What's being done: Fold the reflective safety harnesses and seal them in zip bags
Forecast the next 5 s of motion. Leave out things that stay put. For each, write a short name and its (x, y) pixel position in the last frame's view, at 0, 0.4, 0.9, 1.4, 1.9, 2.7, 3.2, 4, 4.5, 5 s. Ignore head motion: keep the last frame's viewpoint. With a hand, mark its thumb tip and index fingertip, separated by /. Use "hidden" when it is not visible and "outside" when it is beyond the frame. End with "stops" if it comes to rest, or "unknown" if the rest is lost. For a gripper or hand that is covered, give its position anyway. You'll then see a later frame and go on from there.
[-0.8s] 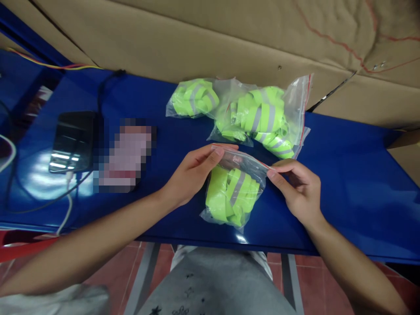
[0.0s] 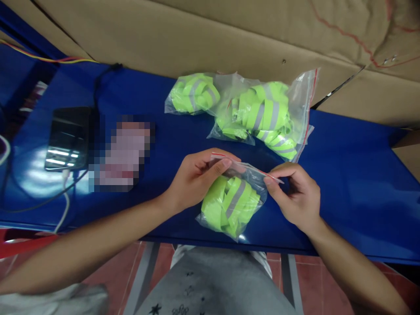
neon reflective harness: (230, 203) (228, 210) (226, 221) (230, 219) (227, 218) (338, 124) (350, 132) stops
clear zip bag: (234, 196) (232, 203) (229, 212) (231, 215) (230, 212) (353, 125) (350, 134) stops
neon reflective harness: (262, 106) (262, 106) (262, 106) (262, 106) (262, 106) (262, 106) (273, 105) (231, 170) (229, 167) (255, 193)
clear zip bag: (277, 108) (277, 108) (277, 108) (277, 108) (277, 108) (277, 108) (285, 98) (238, 176) (234, 172) (260, 191)
left hand: (236, 160)/(241, 164) (243, 173)/(238, 173) (247, 185)/(240, 183) (239, 184)/(252, 184) (228, 179)/(236, 180) (223, 143)/(226, 143) (262, 130)/(267, 88) (263, 186)/(248, 183) (256, 190)/(251, 192) (236, 190)/(222, 198)
right hand: (265, 180)/(270, 182) (256, 186)/(254, 181) (252, 192)/(251, 190) (252, 191)/(252, 188) (257, 188)/(258, 190) (384, 135)/(381, 133) (344, 134)/(361, 115) (264, 182)/(255, 176) (255, 185)/(254, 188) (280, 166)/(258, 168)

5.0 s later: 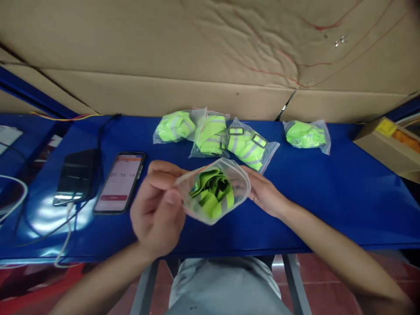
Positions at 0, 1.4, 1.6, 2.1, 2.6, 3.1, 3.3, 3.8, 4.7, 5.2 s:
neon reflective harness: (213, 192) (231, 179) (234, 176) (242, 187) (232, 180) (232, 178) (228, 166) (244, 165) stops
clear zip bag: (213, 190) (227, 181) (233, 176) (254, 181) (254, 177) (279, 168) (323, 143) (272, 121) stops
neon reflective harness: (175, 127) (175, 127) (175, 127) (175, 127) (175, 127) (175, 127) (175, 127) (181, 125) (205, 173) (196, 170)
clear zip bag: (178, 127) (178, 127) (178, 127) (178, 127) (178, 127) (178, 127) (178, 127) (184, 125) (213, 184) (204, 181)
left hand: (182, 187)/(182, 198) (225, 196)/(217, 181) (217, 188)/(216, 171) (217, 180)/(221, 175) (225, 202)/(221, 162) (218, 201)/(214, 179) (216, 189)/(207, 169) (184, 132)/(175, 110) (200, 193)/(205, 176) (219, 204)/(212, 208)
right hand: (240, 170)/(228, 176) (255, 168)/(242, 162) (268, 162)/(257, 156) (278, 148)/(267, 159) (264, 147)/(254, 156) (295, 135)/(285, 149) (353, 129)/(340, 129) (262, 168)/(269, 143) (230, 187)/(230, 189) (222, 202)/(223, 203)

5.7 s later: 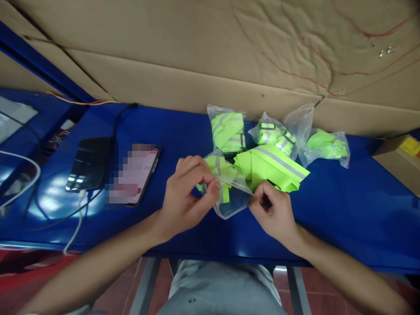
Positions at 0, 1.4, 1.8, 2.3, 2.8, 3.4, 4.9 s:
neon reflective harness: (220, 172) (240, 189) (242, 196) (296, 164) (289, 133) stops
clear zip bag: (227, 186) (250, 192) (253, 198) (223, 175) (216, 148) stops
neon reflective harness: (228, 132) (228, 132) (228, 132) (228, 132) (230, 133) hidden (230, 212)
clear zip bag: (227, 129) (227, 129) (227, 129) (227, 129) (228, 130) hidden (241, 224)
left hand: (219, 184)/(214, 197) (234, 202)/(243, 177) (243, 219)/(246, 180) (220, 203)/(217, 160) (223, 126)/(210, 117) unknown
right hand: (255, 198)/(261, 209) (243, 203)/(248, 180) (243, 207)/(253, 196) (310, 171)/(324, 175) (305, 184)/(327, 162) (274, 164)/(269, 160) (241, 219)/(247, 224)

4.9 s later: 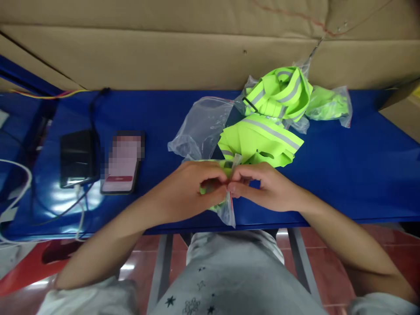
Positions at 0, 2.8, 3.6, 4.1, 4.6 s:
neon reflective harness: (217, 186) (202, 176) (227, 194) (243, 194) (330, 170)
clear zip bag: (222, 192) (213, 181) (229, 200) (232, 194) (177, 76)
left hand: (225, 187)/(223, 193) (220, 186)/(220, 194) (227, 227)/(240, 182) (221, 201)/(240, 181) (201, 113)/(164, 49)
right hand: (227, 190)/(236, 195) (267, 190)/(254, 179) (223, 212)/(224, 200) (245, 207)/(251, 202) (356, 178)/(353, 183)

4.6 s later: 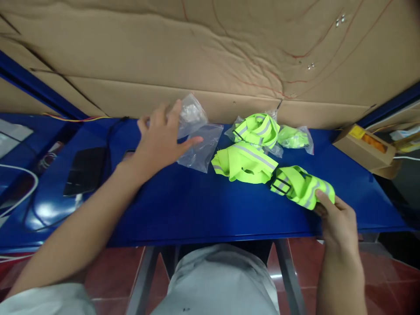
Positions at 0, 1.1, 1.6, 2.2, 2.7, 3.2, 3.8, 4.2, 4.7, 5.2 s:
neon reflective harness: (302, 186) (298, 176) stops
clear zip bag: (187, 116) (175, 124) (175, 124) (175, 124) (175, 124) (175, 124) (175, 124) (175, 124) (175, 124) hidden
neon reflective harness with black buckles: hidden (207, 184) (209, 207) (195, 207) (198, 204) (208, 204) (217, 212) (218, 215) (233, 211) (209, 139)
clear zip bag: hidden (207, 184) (212, 210) (197, 207) (203, 203) (213, 207) (224, 213) (230, 220) (208, 211) (172, 124)
left hand: (202, 139)/(182, 102) (170, 198)/(168, 196) (190, 226)/(191, 217) (222, 226)/(223, 225) (219, 227)/(218, 229) (235, 246)/(243, 248) (221, 218)/(226, 198) (222, 221)/(232, 209) (197, 218)/(196, 192) (180, 141)/(155, 109)
right hand: (318, 191)/(319, 197) (252, 179)/(240, 180) (238, 208)/(234, 202) (222, 216)/(221, 218) (224, 223)/(225, 227) (242, 204)/(248, 214) (231, 222)/(233, 201) (227, 230)/(226, 215) (253, 211)/(258, 214) (256, 116)/(258, 132)

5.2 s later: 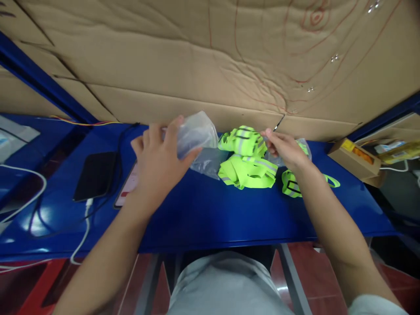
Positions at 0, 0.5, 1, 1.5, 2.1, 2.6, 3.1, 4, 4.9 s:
neon reflective harness: (303, 148) (303, 148) (303, 148) (303, 148) (303, 148) (303, 148) (290, 145) (240, 166) (235, 171)
clear zip bag: (305, 149) (305, 149) (305, 149) (305, 149) (305, 149) (305, 149) (295, 145) (244, 168) (246, 174)
clear zip bag: (276, 152) (274, 143) (289, 122) (195, 136) (199, 148) (195, 143) (202, 134) (194, 133) (194, 133)
clear zip bag: (194, 134) (190, 136) (188, 135) (189, 144) (189, 153) (186, 149) (191, 146) stops
left hand: (199, 149)/(180, 120) (210, 156)/(195, 124) (207, 148)/(191, 123) unknown
right hand: (266, 129)/(266, 143) (273, 135)/(273, 133) (318, 99)/(318, 118) (195, 111)/(199, 109) (194, 137)/(193, 129) (214, 135)/(209, 121) (306, 129)/(303, 131) (262, 169)/(250, 165) (245, 182)/(246, 166)

